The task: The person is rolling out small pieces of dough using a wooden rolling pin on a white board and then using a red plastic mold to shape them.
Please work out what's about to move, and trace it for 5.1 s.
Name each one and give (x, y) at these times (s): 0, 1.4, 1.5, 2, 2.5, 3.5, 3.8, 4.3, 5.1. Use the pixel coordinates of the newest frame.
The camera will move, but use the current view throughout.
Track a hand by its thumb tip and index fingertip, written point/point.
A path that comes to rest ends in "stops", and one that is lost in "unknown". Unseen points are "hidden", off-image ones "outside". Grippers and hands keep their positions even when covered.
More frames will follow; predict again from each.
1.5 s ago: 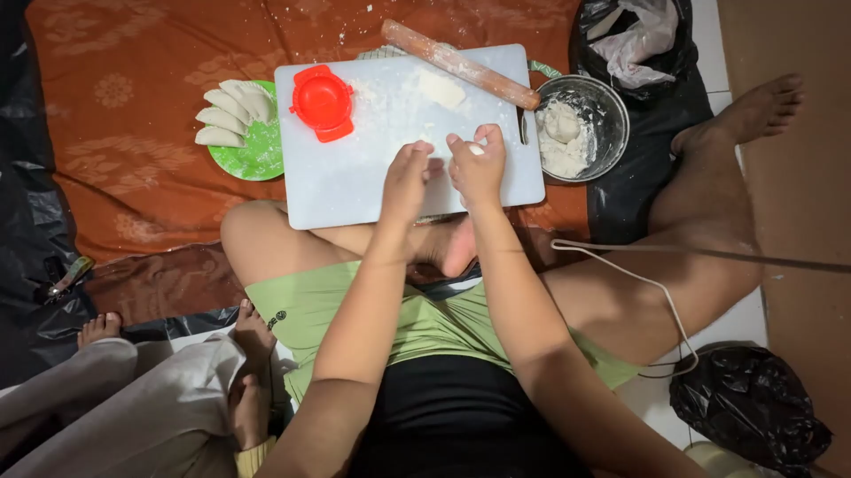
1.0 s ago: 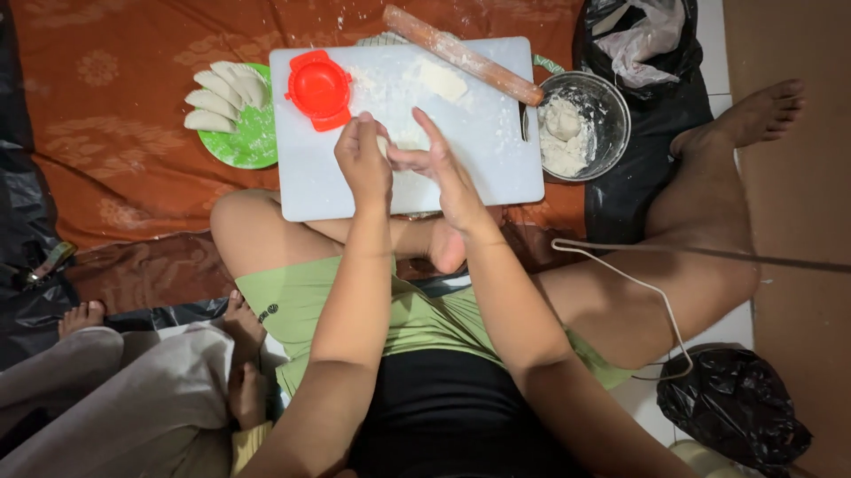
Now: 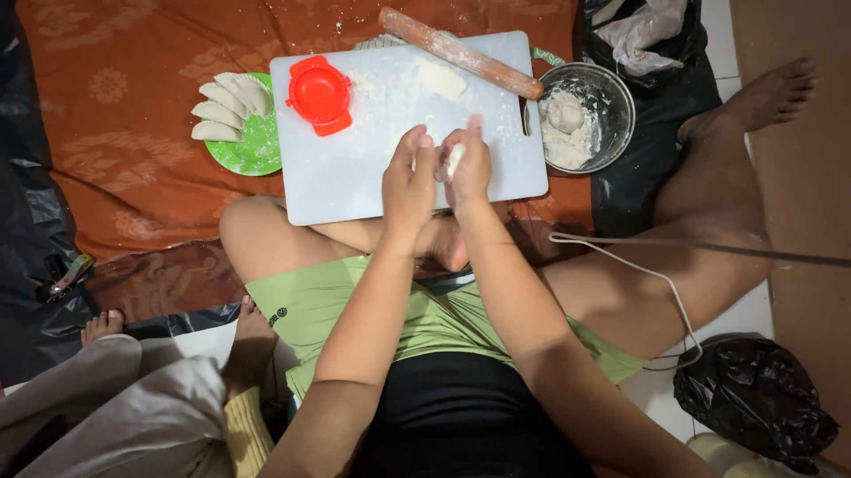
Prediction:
small white dough ball: (455, 161) (464, 156) (438, 140) (359, 155) (447, 160) (428, 146) (447, 143) (467, 159) (394, 144)
left hand: (426, 135)/(422, 126) (430, 139)/(430, 127) (430, 145)/(428, 124) (318, 132)/(355, 136) (395, 125)/(420, 127) (330, 131)/(357, 135) (336, 136)/(360, 142) (379, 138)/(396, 143) (350, 113)/(396, 122)
right hand: (482, 119)/(452, 156) (496, 117)/(479, 126) (482, 125)/(458, 112) (434, 136)/(423, 103) (431, 139)/(436, 167) (431, 157)/(423, 137) (460, 130)/(456, 119) (484, 110)/(469, 139) (447, 140)/(421, 111)

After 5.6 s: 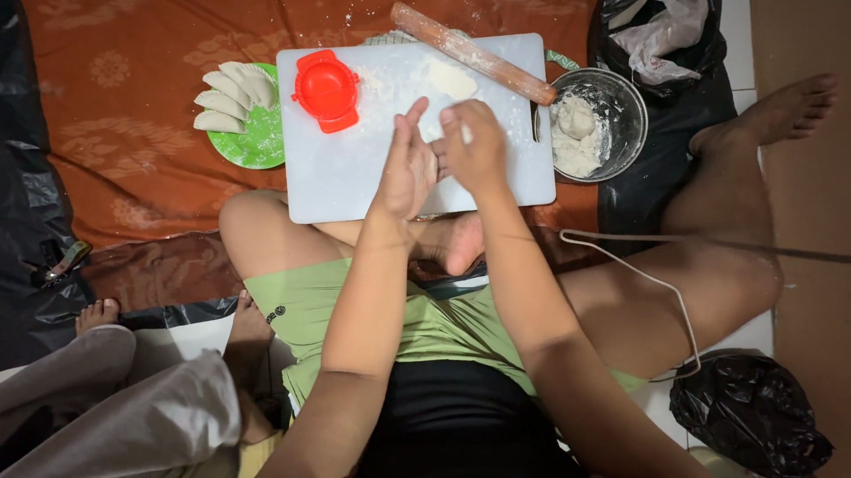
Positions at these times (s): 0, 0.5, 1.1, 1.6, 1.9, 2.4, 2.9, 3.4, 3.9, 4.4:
small white dough ball: (465, 135) (427, 129) (399, 152) (488, 131) (404, 129) (439, 133) (479, 138) (396, 136) (388, 145) (378, 145)
left hand: (390, 115)/(425, 98) (419, 122)/(429, 102) (360, 100)/(391, 138) (422, 115)/(433, 113) (415, 121)/(415, 108) (378, 97)/(403, 103) (438, 117)/(444, 104) (353, 106)/(374, 93) (367, 102)/(379, 114) (357, 112)/(366, 120)
right hand: (445, 113)/(443, 121) (461, 117)/(444, 120) (414, 153)/(399, 126) (488, 104)/(479, 113) (471, 117)/(444, 102) (432, 160)/(394, 126) (507, 101)/(481, 111) (481, 127)/(438, 100) (473, 108)/(484, 91) (443, 112)/(446, 79)

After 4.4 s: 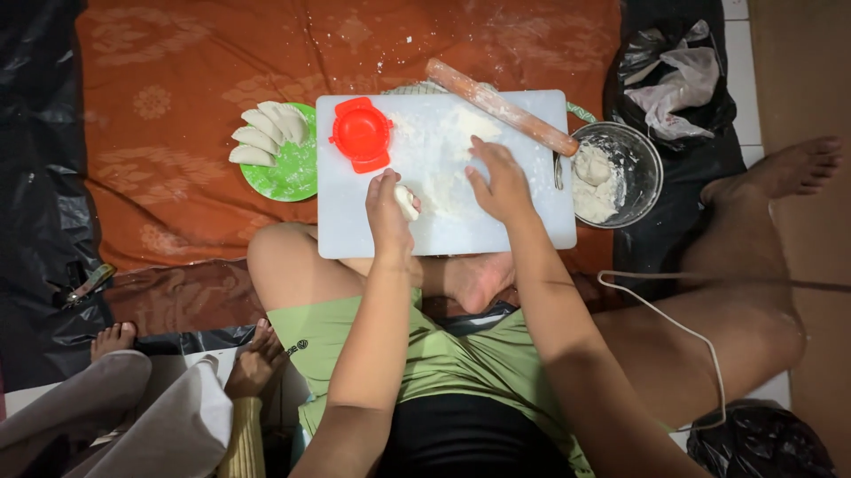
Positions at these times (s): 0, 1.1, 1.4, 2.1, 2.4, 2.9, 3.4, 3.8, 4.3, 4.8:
small white dough ball: (406, 202) (392, 203) (394, 199) (397, 198) (394, 201) (386, 194) (389, 194) (382, 197) (379, 199) (389, 204)
left hand: (388, 171)/(395, 177) (370, 174)/(381, 182) (372, 171)/(384, 179) (373, 168)/(390, 174) (371, 167)/(387, 173) (361, 161)/(379, 168) (365, 162)/(382, 168) (354, 167)/(371, 172) (354, 171)/(365, 174) (372, 182)/(379, 173)
right hand: (469, 170)/(473, 140) (456, 181)/(497, 149) (459, 199)/(468, 162) (427, 218)/(447, 176) (392, 234)/(395, 194) (440, 193)/(473, 161) (449, 206)/(474, 168) (418, 227)/(436, 185) (408, 230)/(427, 193) (408, 211)/(420, 173)

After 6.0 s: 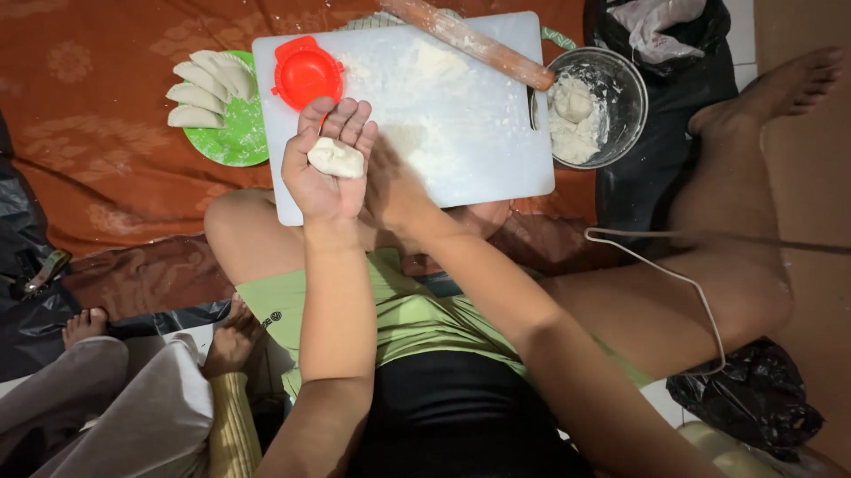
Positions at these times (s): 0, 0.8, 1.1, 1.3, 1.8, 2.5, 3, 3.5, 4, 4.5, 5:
small white dough ball: (336, 158) (344, 166) (354, 163) (353, 160) (363, 157) (350, 161) (338, 158) (331, 165) (338, 165) (331, 164) (336, 171)
left hand: (311, 130)/(325, 103) (323, 138)/(333, 109) (335, 133)/(346, 105) (327, 130)/(348, 106) (342, 127)/(360, 106) (328, 133)/(347, 115) (311, 126)/(331, 113) (306, 137)/(321, 126) (313, 133)/(327, 124) (301, 134)/(317, 124) (310, 140)/(325, 129)
right hand: (353, 206)/(348, 156) (411, 154)/(421, 101) (390, 183)/(392, 145) (393, 167)/(413, 109) (474, 128)/(520, 114) (418, 110)/(466, 91) (406, 105)/(458, 85) (432, 138)/(475, 114) (352, 185)/(357, 144) (422, 180)/(414, 139) (384, 222)/(383, 162)

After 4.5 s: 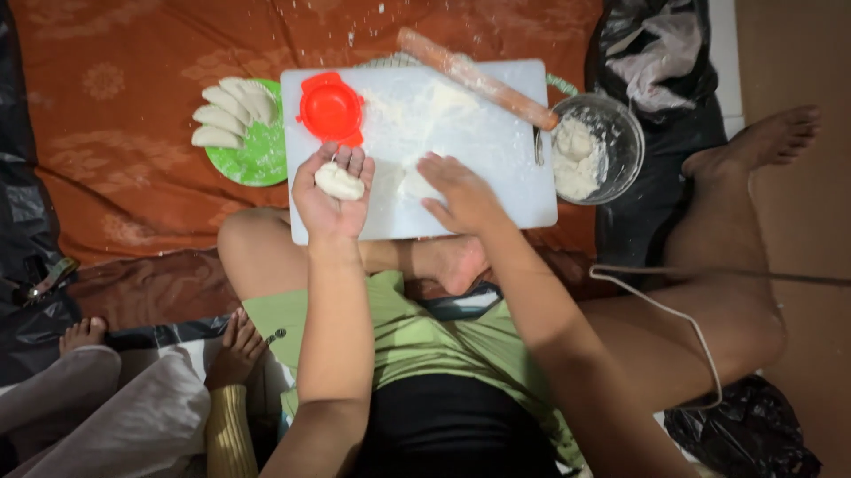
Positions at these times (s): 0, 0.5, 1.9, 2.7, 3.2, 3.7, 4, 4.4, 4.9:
small white dough ball: (339, 182) (343, 189) (336, 179) (392, 188) (475, 190) (435, 160) (400, 183) (426, 173) (481, 187)
left hand: (315, 153)/(329, 146) (321, 160)/(336, 151) (312, 151)/(328, 140) (386, 150)/(389, 163) (427, 144)/(437, 151) (436, 166)/(432, 145) (392, 151)/(401, 174) (403, 141)/(427, 152) (439, 157)/(443, 149)
right hand: (422, 202)/(417, 164) (385, 239)/(387, 184) (480, 171)/(500, 141) (490, 142)/(476, 126) (505, 165)/(458, 177) (497, 155)/(451, 138) (478, 162)/(442, 140) (451, 186)/(417, 157) (530, 151)/(488, 159)

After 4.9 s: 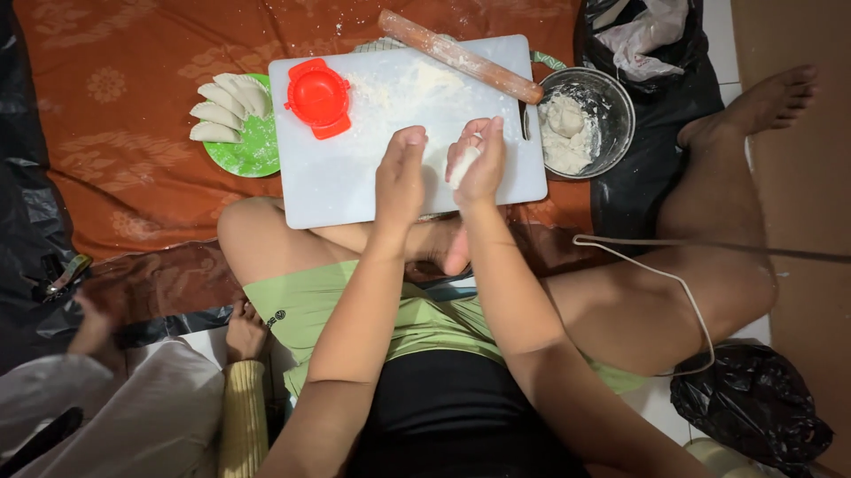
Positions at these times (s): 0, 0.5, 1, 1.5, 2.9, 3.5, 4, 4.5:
small white dough ball: (463, 162) (385, 150) (461, 159) hidden (514, 169) (515, 145) (445, 158) (389, 169)
left hand: (415, 133)/(422, 126) (368, 118)/(385, 125) (418, 113)/(441, 123) (398, 125)/(406, 116) (362, 143)/(374, 135) (368, 129)/(387, 118) (403, 140)/(395, 121) (353, 141)/(385, 147)
right hand: (508, 122)/(468, 134) (460, 139)/(427, 126) (480, 132)/(446, 151) (456, 133)/(434, 109) (521, 139)/(507, 142) (532, 102)/(519, 106) (441, 157)/(422, 128) (401, 184)/(378, 162)

